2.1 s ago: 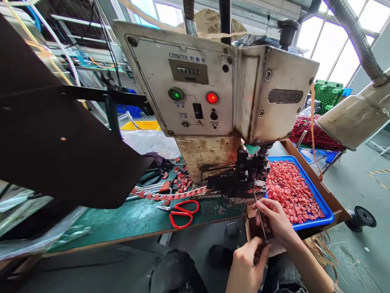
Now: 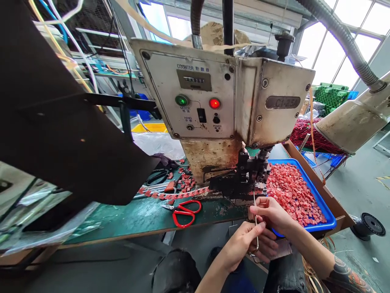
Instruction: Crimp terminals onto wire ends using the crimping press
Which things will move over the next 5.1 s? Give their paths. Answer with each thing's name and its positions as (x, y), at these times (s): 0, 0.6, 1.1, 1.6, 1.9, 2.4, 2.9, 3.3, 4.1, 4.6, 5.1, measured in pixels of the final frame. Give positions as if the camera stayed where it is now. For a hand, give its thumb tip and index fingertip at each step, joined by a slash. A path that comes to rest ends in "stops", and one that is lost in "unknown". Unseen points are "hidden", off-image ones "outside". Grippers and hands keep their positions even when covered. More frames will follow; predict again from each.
metal hex key: (256, 223) (257, 224) (258, 222) (264, 228) (271, 235) (261, 188) (260, 189) (261, 189) (261, 194) stops
left hand: (267, 220)/(275, 240) (262, 214)/(274, 238) (250, 198)/(256, 192) (254, 201)/(256, 195) (253, 202)/(255, 200) (212, 209)/(212, 208) (205, 209)/(206, 207) (206, 209)/(206, 207) (210, 213)/(211, 213) (221, 219)/(224, 219) (230, 224)/(235, 224)
right hand: (250, 208)/(256, 212) (252, 207)/(249, 208) (255, 209)/(254, 211) (257, 214)/(260, 217) (264, 224)/(268, 231) (257, 188)/(257, 187) (256, 188)/(255, 189) (257, 188)/(256, 188) (258, 193)/(254, 189) (261, 197)/(253, 192) (263, 200)/(254, 195)

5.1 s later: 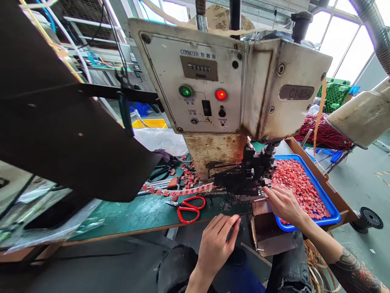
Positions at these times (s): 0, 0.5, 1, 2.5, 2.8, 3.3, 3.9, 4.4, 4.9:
metal hex key: (266, 190) (248, 200) (229, 210) (266, 207) (269, 207) (273, 207) (278, 207) (282, 210) (274, 196)
small metal die block: (262, 193) (258, 208) (226, 214) (214, 205) stops
left hand: (237, 219)/(241, 219) (247, 221)/(250, 219) (220, 228)/(223, 223) (229, 229)/(232, 225) (256, 216)/(259, 214) (254, 198)/(258, 188) (259, 195)/(260, 183) stops
right hand: (268, 195)/(259, 190) (259, 202)/(257, 205) (234, 217)/(231, 216) (265, 211)/(259, 201) (270, 201)/(261, 186) (271, 201)/(261, 188) (279, 212)/(271, 201) (282, 212)/(275, 203) (280, 194)/(271, 193)

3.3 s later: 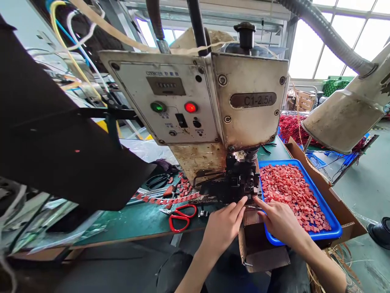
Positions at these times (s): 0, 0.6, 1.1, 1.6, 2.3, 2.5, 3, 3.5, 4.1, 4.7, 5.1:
metal hex key: (255, 221) (263, 220) (267, 222) (256, 208) (239, 196) (238, 196) (239, 195) (240, 195) (241, 196) (246, 217) (205, 276)
left hand: (242, 208)/(247, 198) (249, 205)/(252, 192) (249, 206)/(253, 191) (250, 206)/(253, 192) (227, 252)/(236, 245) (226, 255)/(235, 249) (228, 259)/(237, 253) (230, 261)/(239, 253) (229, 261)/(238, 254) (225, 261)/(233, 256) (208, 261)/(216, 255)
right hand: (262, 212)/(253, 198) (268, 225)/(261, 211) (270, 225)/(265, 214) (266, 205)/(259, 204) (253, 192)/(251, 195) (254, 191)/(251, 196) (253, 191)/(251, 197) (254, 191)/(252, 196) (253, 191)/(252, 195) (257, 220)/(254, 220) (236, 272)/(230, 284)

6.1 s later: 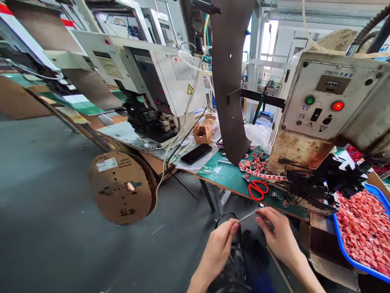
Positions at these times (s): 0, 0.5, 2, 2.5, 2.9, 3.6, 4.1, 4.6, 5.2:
metal hex key: (247, 216) (228, 174) hidden hidden (227, 165) stops
red-handled scissors: (256, 188) (250, 188) outside outside outside outside outside outside outside
left hand: (238, 224)/(240, 231) (217, 176)/(218, 177) unknown
right hand: (258, 216)/(251, 215) (257, 191)/(251, 183) outside outside unknown

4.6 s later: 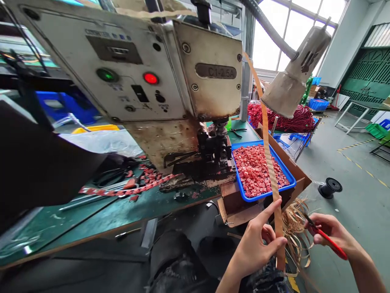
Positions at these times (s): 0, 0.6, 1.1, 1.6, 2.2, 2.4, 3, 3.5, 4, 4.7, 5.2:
red-handled scissors: (324, 237) (299, 237) (308, 226) (302, 219) (305, 220) (315, 220) (335, 220) (319, 215) (319, 216) (277, 217) (260, 196)
long brown paper tape: (269, 159) (269, 162) (274, 160) (285, 164) (282, 165) (281, 164) (300, 163) (297, 163) (296, 164) (272, 156) (266, 140)
left hand: (287, 242)/(279, 200) (286, 226)/(280, 193) (280, 216)/(280, 199) (287, 224)/(287, 201) (287, 223)/(287, 198) (287, 223)/(286, 196) (302, 208)/(303, 199) (299, 222)/(298, 197) (299, 225)/(298, 198) (264, 226)/(264, 194) (220, 204)/(224, 204)
right hand: (312, 245)/(304, 233) (285, 236)/(290, 224) (300, 246)/(285, 222) (305, 248)/(287, 227) (295, 238)/(291, 227) (306, 243)/(301, 226) (330, 239)/(315, 221) (320, 245)/(303, 222) (317, 245)/(300, 224) (263, 217)/(269, 208) (246, 194)/(257, 185)

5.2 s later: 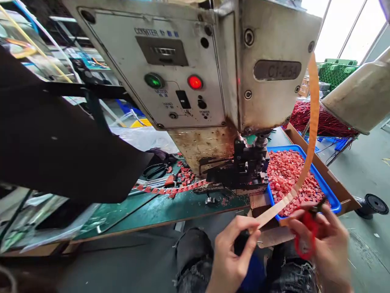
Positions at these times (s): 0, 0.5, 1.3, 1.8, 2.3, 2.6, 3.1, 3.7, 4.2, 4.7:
red-handled scissors: (309, 228) (312, 228) (316, 229) (316, 231) (272, 194) (266, 188) (280, 197) (282, 212) (279, 253) (267, 282)
long brown paper tape: (311, 151) (304, 143) stops
small brown paper piece: (285, 222) (289, 223) (295, 224) (295, 225) (260, 189) (257, 184) (257, 182) (262, 205) (255, 246) (243, 246)
left hand: (259, 227)/(262, 227) outside/(379, 288) (238, 198)/(239, 197) (264, 196)/(264, 181) (252, 197)/(255, 190) (252, 192)/(256, 184) (253, 187)/(255, 184) (255, 218)/(267, 207) (249, 240)/(251, 258) (249, 245)/(249, 266)

